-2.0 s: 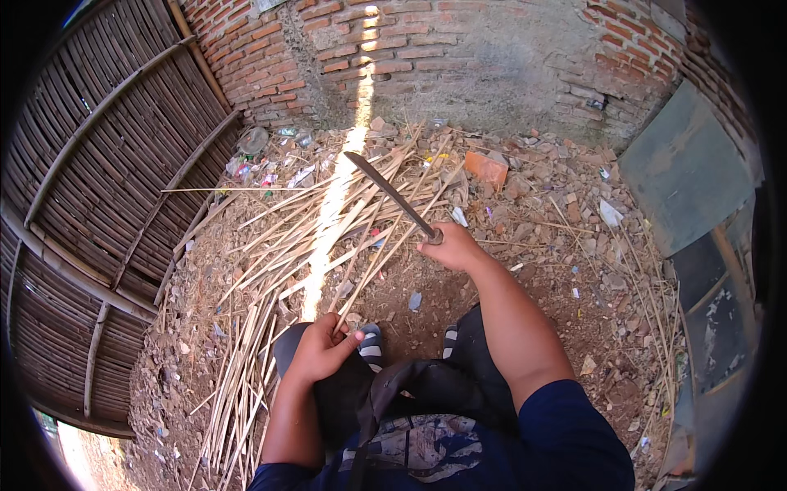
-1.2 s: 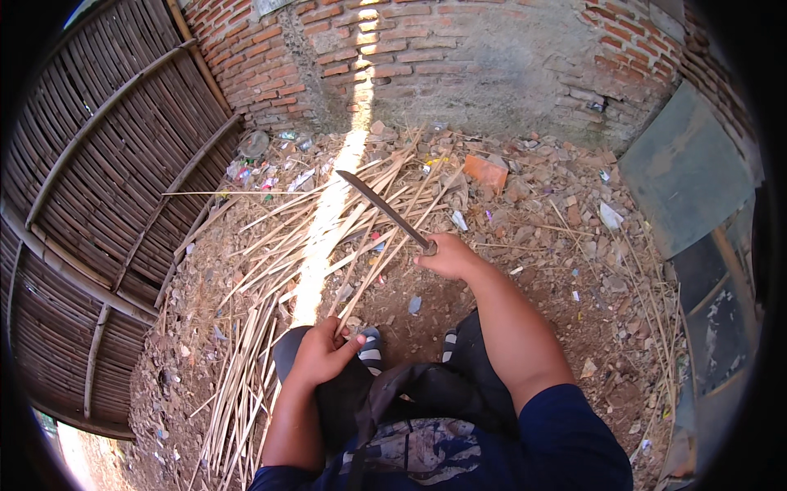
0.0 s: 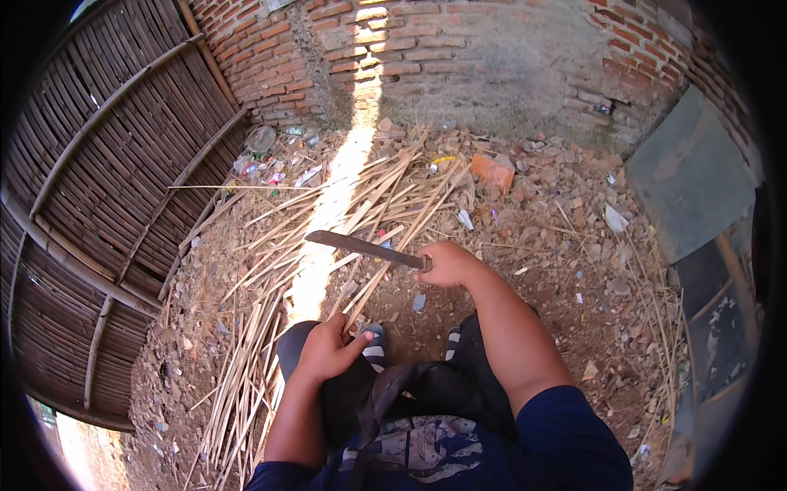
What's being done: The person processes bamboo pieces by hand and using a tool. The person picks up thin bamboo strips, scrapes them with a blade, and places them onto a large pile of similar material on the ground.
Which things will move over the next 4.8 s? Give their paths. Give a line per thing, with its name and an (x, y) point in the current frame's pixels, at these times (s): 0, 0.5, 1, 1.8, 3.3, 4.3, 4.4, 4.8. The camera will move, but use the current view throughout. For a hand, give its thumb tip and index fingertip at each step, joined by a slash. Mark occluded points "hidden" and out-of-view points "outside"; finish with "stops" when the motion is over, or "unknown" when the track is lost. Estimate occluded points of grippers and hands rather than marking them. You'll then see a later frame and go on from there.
machete with a long dark blade: (375, 250) (367, 271) (397, 218) (366, 277) (364, 279) (366, 270) (369, 271) (389, 235)
right hand: (419, 279)/(420, 265) (411, 291)/(411, 276) (427, 267)/(429, 249) (415, 299)/(414, 279) (411, 301)/(412, 284) (411, 297)/(412, 281) (412, 297)/(413, 281) (421, 275)/(429, 262)

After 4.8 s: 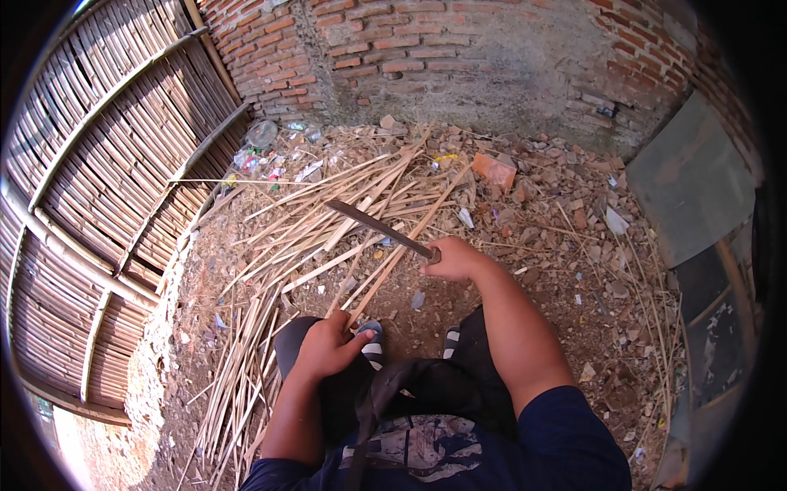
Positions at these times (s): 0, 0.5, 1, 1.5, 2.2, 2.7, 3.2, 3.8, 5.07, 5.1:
machete with a long dark blade: (390, 232) (383, 241) (383, 242) (383, 245) (375, 260) (387, 234) (382, 237) (387, 236) (367, 272) (361, 285)
long thin bamboo strip: (401, 250) (401, 251) (401, 251) (401, 251) (406, 259) (401, 254) (396, 253) (387, 252) stops
right hand: (421, 273)/(430, 260) (417, 282)/(424, 262) (418, 282)/(424, 265) (420, 283)/(423, 265) (418, 292)/(416, 272) (419, 277)/(426, 269) (414, 282)/(417, 274) (419, 279)/(422, 271) (417, 290)/(419, 278) (415, 296)/(415, 283)

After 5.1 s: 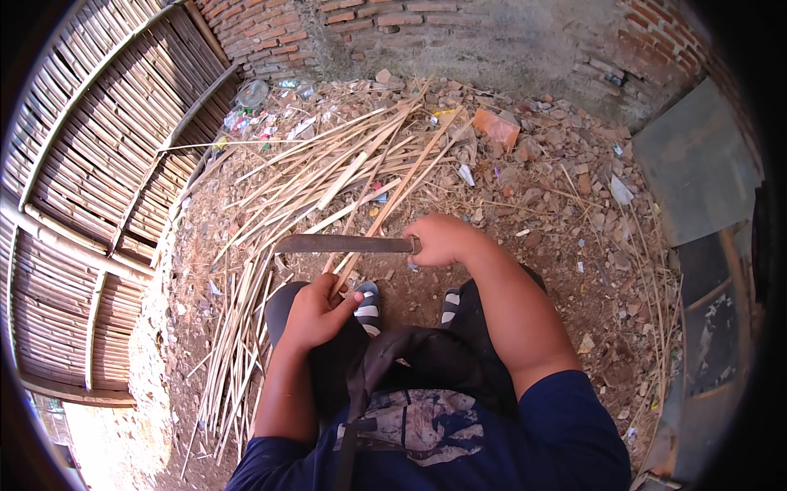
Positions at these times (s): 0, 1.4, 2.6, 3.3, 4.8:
machete with a long dark blade: (357, 244) (373, 203) (370, 217) (386, 187) (381, 205)
long thin bamboo strip: (382, 214) (394, 213) (400, 210) (400, 212) (405, 219)
right hand: (414, 257)/(415, 243) (414, 247)/(420, 237) (414, 250)/(418, 231) (420, 233)/(428, 220) (419, 243)/(424, 226)

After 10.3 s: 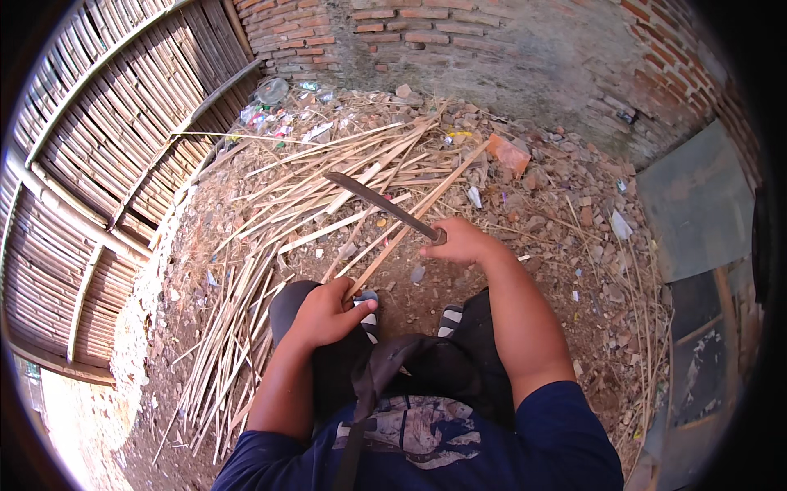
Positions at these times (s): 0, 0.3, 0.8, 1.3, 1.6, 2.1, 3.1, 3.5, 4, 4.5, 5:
machete with a long dark blade: (393, 209) (377, 240) (376, 236) (405, 202) (377, 238) (375, 240) (375, 241) (377, 242) (376, 243) (376, 244) (380, 239)
right hand: (423, 256)/(428, 241) (418, 270)/(422, 253) (419, 269)/(424, 253) (430, 250)/(438, 234) (418, 271)/(423, 255) (418, 272)/(420, 254) (417, 272)/(418, 254) (417, 273)/(420, 255) (418, 274)/(420, 255) (418, 274)/(421, 257) (424, 266)/(425, 248)

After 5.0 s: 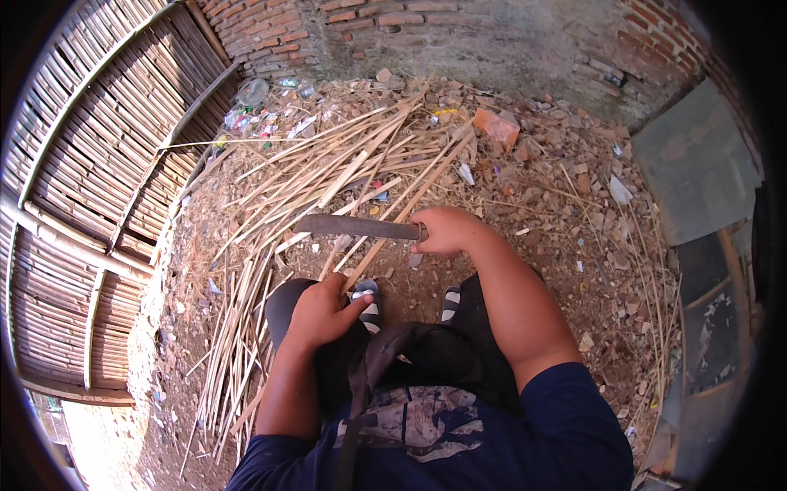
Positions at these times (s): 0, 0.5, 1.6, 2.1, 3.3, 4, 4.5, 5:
machete with a long dark blade: (369, 227) (408, 162) (349, 235) (347, 251) (338, 265) (350, 259) (346, 252) (374, 198)
long thin bamboo strip: (401, 216) (391, 210) (359, 207) (375, 217) (380, 239) (381, 223) (372, 222) (363, 223)
left hand: (369, 300)/(342, 299) (359, 296)/(340, 295) (326, 325)/(306, 324) (338, 352)/(320, 348) (342, 369)/(328, 364) (342, 353)/(328, 351) (342, 342)/(328, 344) (341, 342)/(327, 345)
right hand: (417, 251)/(417, 232) (437, 208)/(445, 196) (404, 250)/(409, 237) (406, 253)/(410, 238) (398, 274)/(404, 253) (403, 273)/(407, 252) (399, 273)/(405, 256) (412, 249)/(421, 239)

